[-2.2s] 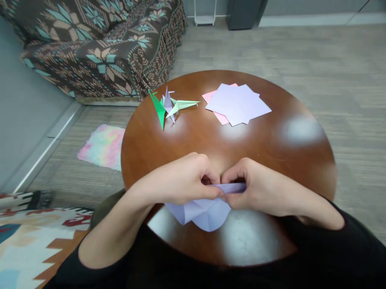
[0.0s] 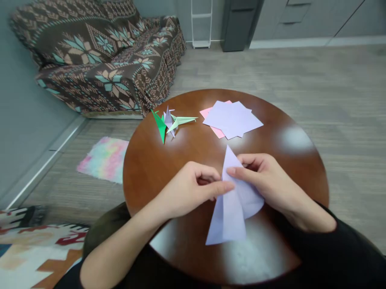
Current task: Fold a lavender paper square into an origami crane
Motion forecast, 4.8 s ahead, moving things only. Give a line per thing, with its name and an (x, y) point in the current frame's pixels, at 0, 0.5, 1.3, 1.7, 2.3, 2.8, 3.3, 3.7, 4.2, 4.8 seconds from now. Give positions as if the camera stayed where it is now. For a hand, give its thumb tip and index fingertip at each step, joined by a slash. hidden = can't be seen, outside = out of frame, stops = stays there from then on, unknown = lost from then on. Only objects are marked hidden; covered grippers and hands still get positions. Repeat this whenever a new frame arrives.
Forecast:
partly folded lavender paper: (232, 202) (228, 217) (228, 217) (231, 218) (222, 208) (218, 207) (229, 164) (222, 178) (208, 165) (212, 167)
left hand: (238, 190)/(226, 197) (225, 172)/(211, 173) (226, 169)/(214, 169) (232, 177)/(217, 176) (214, 159)/(203, 166) (210, 155)/(201, 162) (215, 154)/(218, 157) (216, 161)/(225, 166) (205, 151)/(209, 146) (214, 160)/(211, 147)
right hand: (224, 175)/(230, 180) (215, 190)/(225, 195) (216, 189)/(222, 195) (218, 176)/(220, 185) (222, 191)/(227, 196) (221, 193)/(222, 197) (237, 158)/(239, 162) (238, 185)/(232, 192) (220, 181)/(215, 187) (228, 165)/(230, 166)

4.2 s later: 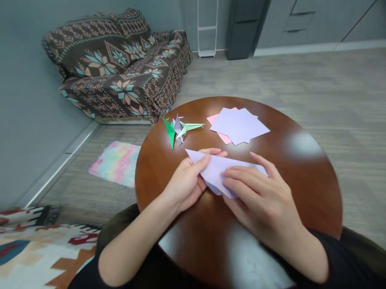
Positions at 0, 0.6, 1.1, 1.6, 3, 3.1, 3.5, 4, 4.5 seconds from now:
partly folded lavender paper: (217, 169) (222, 171) (218, 172) (222, 172) (223, 190) (225, 195) (217, 203) (218, 210) (202, 226)
left hand: (214, 156)/(217, 152) (224, 164)/(220, 152) (217, 156)/(215, 155) (207, 149)/(207, 147) (214, 157)/(234, 158) (216, 160)/(240, 160) (212, 155)/(227, 149) (236, 176)/(247, 189) (235, 181)/(241, 204)
right hand: (229, 185)/(224, 191) (236, 170)/(239, 171) (236, 174)/(241, 178) (239, 170)/(243, 172) (216, 192)/(232, 202) (216, 194)/(224, 201) (222, 180)/(231, 190) (232, 178)/(239, 194) (234, 172)/(237, 180)

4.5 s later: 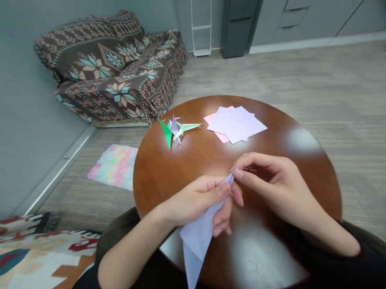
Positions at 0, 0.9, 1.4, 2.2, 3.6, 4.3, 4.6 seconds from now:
partly folded lavender paper: (201, 229) (207, 225) (208, 224) (211, 220) stops
right hand: (231, 172)/(234, 180) (229, 171)/(234, 179) (228, 170)/(233, 181) (227, 171)/(235, 182) (226, 173)/(231, 180) (226, 174)/(240, 185) (244, 153)/(247, 161)

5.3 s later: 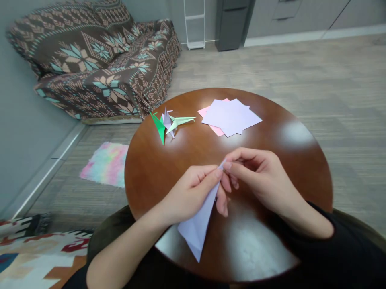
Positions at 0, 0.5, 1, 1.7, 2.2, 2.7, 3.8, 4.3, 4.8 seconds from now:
left hand: (226, 168)/(228, 194) (231, 173)/(232, 200) (228, 172)/(229, 197) (227, 173)/(233, 198) (228, 174)/(232, 198) (230, 177)/(231, 199) (226, 203)/(219, 222) (224, 206)/(222, 229) (224, 205)/(226, 226)
right hand: (218, 168)/(225, 173) (217, 167)/(225, 174) (225, 156)/(229, 163) (228, 157)/(236, 166) (218, 172)/(228, 181) (220, 173)/(226, 181) (229, 196)/(229, 204) (224, 200)/(226, 208) (223, 198)/(226, 207)

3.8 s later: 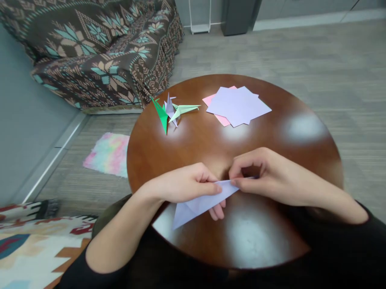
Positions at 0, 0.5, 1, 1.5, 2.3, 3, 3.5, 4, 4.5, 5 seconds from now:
partly folded lavender paper: (202, 204) (201, 207) (202, 206) (202, 194) (245, 186) (243, 193) (244, 193) (240, 193) (218, 230) (192, 212)
left hand: (233, 193)/(224, 211) (229, 196)/(227, 218) (229, 195)/(231, 215) (224, 186)/(226, 206) (239, 175)/(233, 183) (217, 153)/(203, 154) (220, 154)/(209, 155) (216, 149)/(209, 151) (237, 195)/(217, 193) (232, 183)/(220, 187)
right hand: (234, 186)/(234, 194) (229, 190)/(231, 198) (229, 188)/(231, 197) (246, 174)/(249, 180) (232, 163)/(240, 167) (232, 177)/(237, 181) (230, 172)/(235, 176) (228, 174)/(234, 180) (227, 179)/(230, 181) (233, 180)/(233, 183)

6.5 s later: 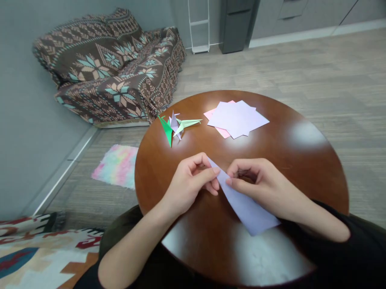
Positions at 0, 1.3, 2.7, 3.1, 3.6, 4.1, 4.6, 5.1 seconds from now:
partly folded lavender paper: (244, 204) (240, 199) (246, 199) (233, 187) (219, 158) (210, 155) (215, 154) (216, 154)
left hand: (225, 170)/(214, 175) (229, 182)/(221, 183) (226, 168)/(222, 174) (225, 164)/(220, 170) (204, 148)/(203, 152) (205, 151)/(205, 143) (209, 154)/(205, 142) (211, 155)/(210, 146)
right hand: (225, 184)/(230, 190) (228, 178)/(231, 183) (228, 178)/(233, 184) (226, 174)/(225, 180) (235, 160)/(238, 160) (234, 165)/(234, 151) (230, 171)/(231, 156) (238, 161)/(238, 148)

